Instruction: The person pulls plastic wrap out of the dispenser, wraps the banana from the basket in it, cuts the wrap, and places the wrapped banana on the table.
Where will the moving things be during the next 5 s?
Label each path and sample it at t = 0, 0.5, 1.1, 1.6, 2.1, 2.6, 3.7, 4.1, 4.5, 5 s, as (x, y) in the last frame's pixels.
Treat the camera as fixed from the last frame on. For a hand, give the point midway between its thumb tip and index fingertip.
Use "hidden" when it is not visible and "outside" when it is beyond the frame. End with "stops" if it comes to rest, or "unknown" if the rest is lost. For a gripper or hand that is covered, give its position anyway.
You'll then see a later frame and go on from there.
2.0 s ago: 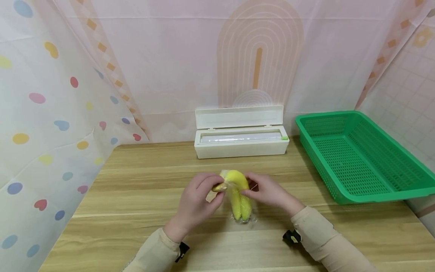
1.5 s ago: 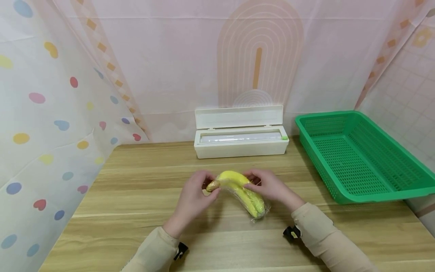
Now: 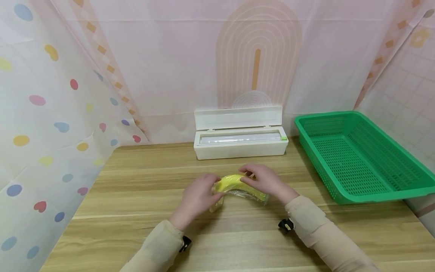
plastic-wrapped yellow bananas: (238, 184) (243, 184) (247, 184) (244, 176) (235, 174) (240, 175) (243, 182) stops
left hand: (213, 186) (230, 181) (234, 182) (230, 173) (223, 160) (226, 161) (226, 167) (230, 170) stops
right hand: (230, 175) (240, 169) (243, 173) (247, 167) (243, 163) (231, 168) stops

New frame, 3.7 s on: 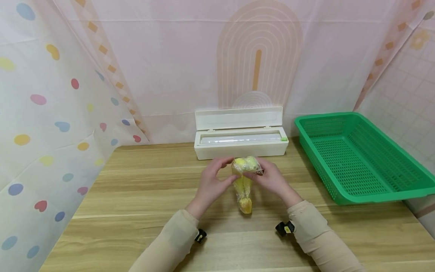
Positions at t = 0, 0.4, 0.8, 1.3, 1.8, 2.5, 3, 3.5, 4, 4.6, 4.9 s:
left hand: (226, 167) (230, 170) (233, 173) (231, 172) (227, 162) (230, 163) (224, 158) (229, 173) stops

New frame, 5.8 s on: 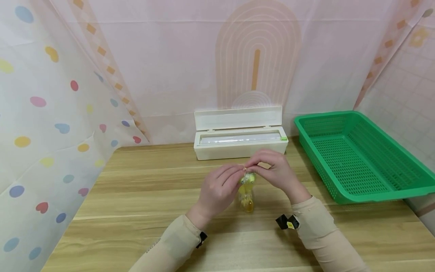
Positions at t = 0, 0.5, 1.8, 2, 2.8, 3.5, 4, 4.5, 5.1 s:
left hand: (234, 172) (233, 173) (231, 175) (231, 175) (229, 176) (235, 176) (228, 176) (225, 177) (222, 176)
right hand: (237, 168) (239, 169) (237, 181) (237, 179) (239, 179) (235, 176) (238, 171) (240, 179) (236, 187)

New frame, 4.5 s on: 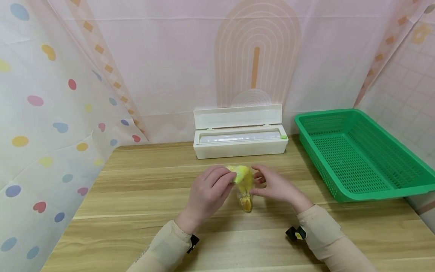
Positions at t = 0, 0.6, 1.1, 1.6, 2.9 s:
plastic-wrapped yellow bananas: (245, 182) (245, 180) (241, 167) (240, 161) (240, 166)
left hand: (224, 176) (221, 175) (214, 171) (208, 169) (211, 175)
right hand: (240, 177) (235, 185) (241, 173) stops

